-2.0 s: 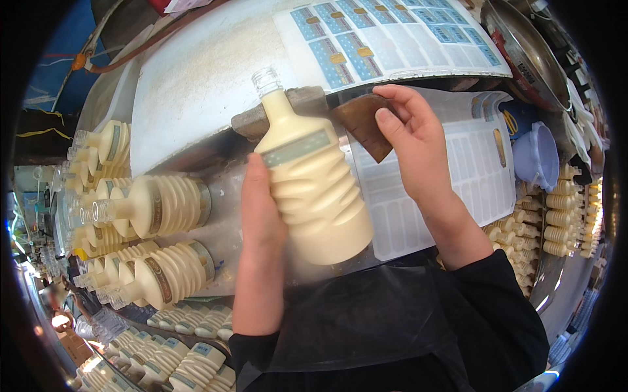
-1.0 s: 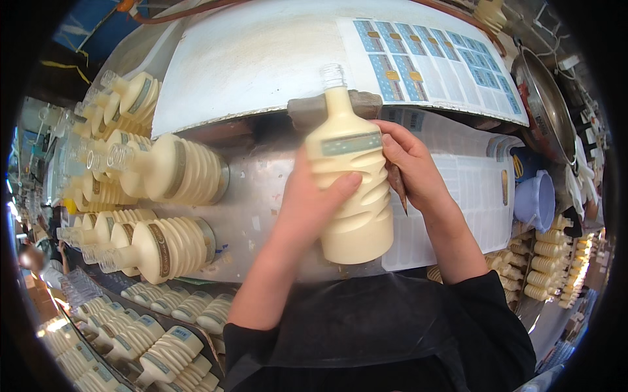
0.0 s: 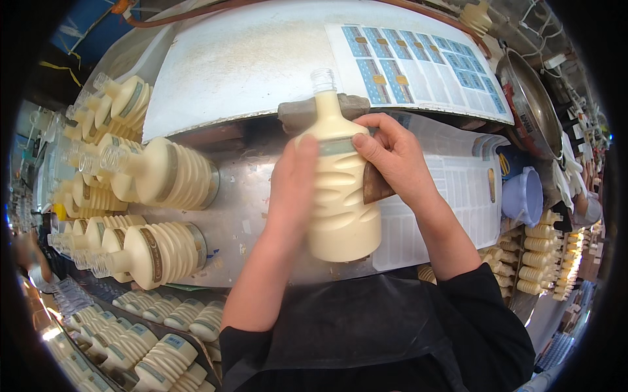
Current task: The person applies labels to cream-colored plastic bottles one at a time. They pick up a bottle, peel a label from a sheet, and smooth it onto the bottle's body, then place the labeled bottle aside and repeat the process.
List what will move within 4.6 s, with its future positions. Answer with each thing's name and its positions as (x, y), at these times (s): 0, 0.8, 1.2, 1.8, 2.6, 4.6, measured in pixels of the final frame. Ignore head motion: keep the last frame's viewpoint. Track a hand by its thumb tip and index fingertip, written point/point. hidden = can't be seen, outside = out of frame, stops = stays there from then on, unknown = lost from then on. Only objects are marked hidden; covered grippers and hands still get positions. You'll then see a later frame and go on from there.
brown scraper card: (376, 182) (374, 186) (389, 113) (343, 109) (353, 110) (454, 124)
left hand: (303, 132)/(323, 140) (305, 137)/(310, 133) (270, 133)/(313, 128) (303, 132)/(310, 130) (344, 203)/(297, 146) (329, 210)/(281, 153)
right hand: (354, 138)/(355, 130) (352, 140)/(354, 131) (396, 100)/(389, 86) (351, 98)/(357, 78) (368, 108)/(375, 88) (461, 94)/(460, 91)

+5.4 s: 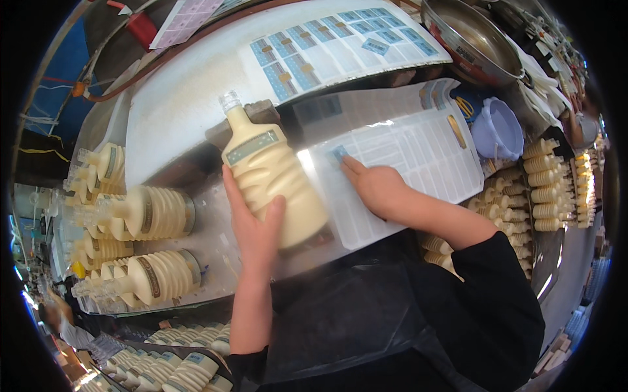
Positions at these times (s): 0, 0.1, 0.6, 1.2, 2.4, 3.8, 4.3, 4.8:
brown scraper card: hidden hidden hidden hidden (338, 244) (342, 236) (339, 239) (288, 205)
blue barcode label: (341, 154) (354, 176) (384, 200) (297, 223) stops
left hand: (278, 198)/(227, 166) (279, 195)/(227, 164) (267, 215)/(240, 196) (275, 224)/(252, 201) (283, 222)/(252, 200) (280, 220)/(250, 196) (287, 222)/(251, 196) (294, 224)/(248, 199)
right hand: (365, 188)/(351, 166) (375, 206)/(362, 182) (391, 234)/(385, 213) (319, 235)/(319, 231) (303, 212)/(318, 174) (301, 207)/(316, 168) (301, 209)/(317, 169) (302, 205)/(288, 191)

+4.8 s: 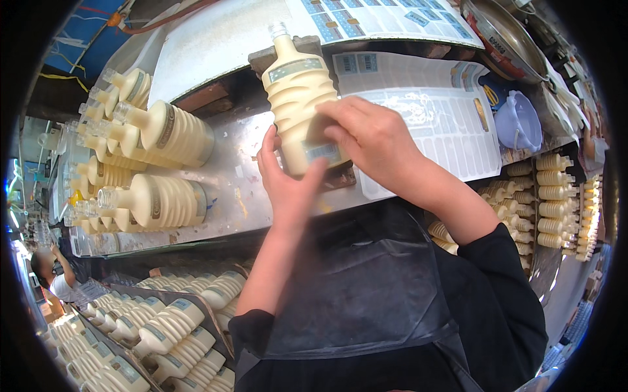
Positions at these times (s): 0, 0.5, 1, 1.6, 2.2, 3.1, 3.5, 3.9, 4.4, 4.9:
cream ribbed bottle with green band: (303, 104) (304, 102) (306, 105) (303, 109) (313, 107) (194, 188) stops
brown scraper card: (323, 128) (327, 149) (331, 147) (347, 134) (316, 176) hidden hidden hidden hidden hidden
blue barcode label: (322, 154) (323, 154) (323, 154) (322, 152) (333, 150) (237, 190) (229, 189) stops
plain cream ribbed bottle: hidden hidden hidden hidden hidden hidden hidden (440, 250) (456, 253) (494, 221)
left hand: (319, 160)/(276, 130) (307, 149)/(277, 133) (298, 142)/(283, 131) (257, 116)/(263, 106) (289, 36)/(274, 25) (126, 166)/(128, 178) (95, 169)/(76, 178) (169, 78)/(151, 68) (363, 90)/(361, 72) (439, 217)/(463, 147)
right hand: (336, 133)/(325, 113) (338, 148)/(336, 126) (350, 153)/(338, 142) (342, 147)/(344, 131) (340, 188)/(325, 180) (517, 189)/(509, 196) (449, 247)/(453, 254) (450, 255)/(451, 258) (475, 255)/(476, 255) (534, 244)/(532, 226)

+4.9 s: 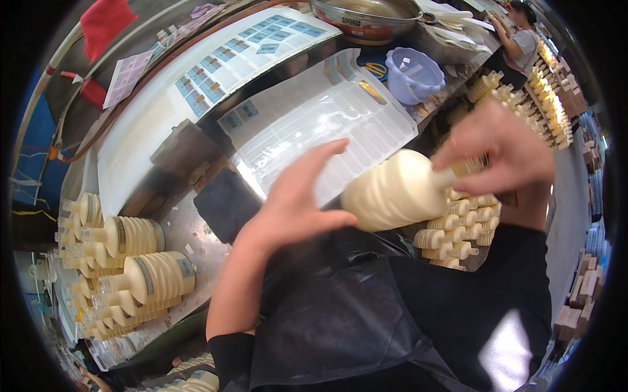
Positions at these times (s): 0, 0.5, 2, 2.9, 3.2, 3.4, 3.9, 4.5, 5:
brown scraper card: hidden (289, 192) (389, 181) (394, 184) (379, 162) (348, 151) (325, 160) (356, 198) (386, 188)
plain cream ribbed bottle: (394, 191) (219, 176) (208, 183) (211, 177) (207, 179) (208, 175) (210, 181) (207, 183) (205, 181)
gold label strip: (373, 93) (373, 93) (365, 113) (350, 151) (362, 141) stops
left hand: (348, 214)/(336, 142) (224, 175)/(198, 168) (209, 199)/(177, 188) (210, 190)/(179, 181) (208, 188)/(180, 176) (209, 187)/(181, 174) (211, 193)/(182, 181) (207, 195)/(179, 183) (202, 193)/(178, 185)
right hand: (457, 185)/(445, 169) (230, 172)/(230, 154) (382, 150)/(379, 139) (387, 155)/(373, 141) (370, 131)/(360, 120) (335, 123)/(325, 112) (307, 135)/(298, 125) (341, 169)/(334, 159) (381, 159)/(372, 148)

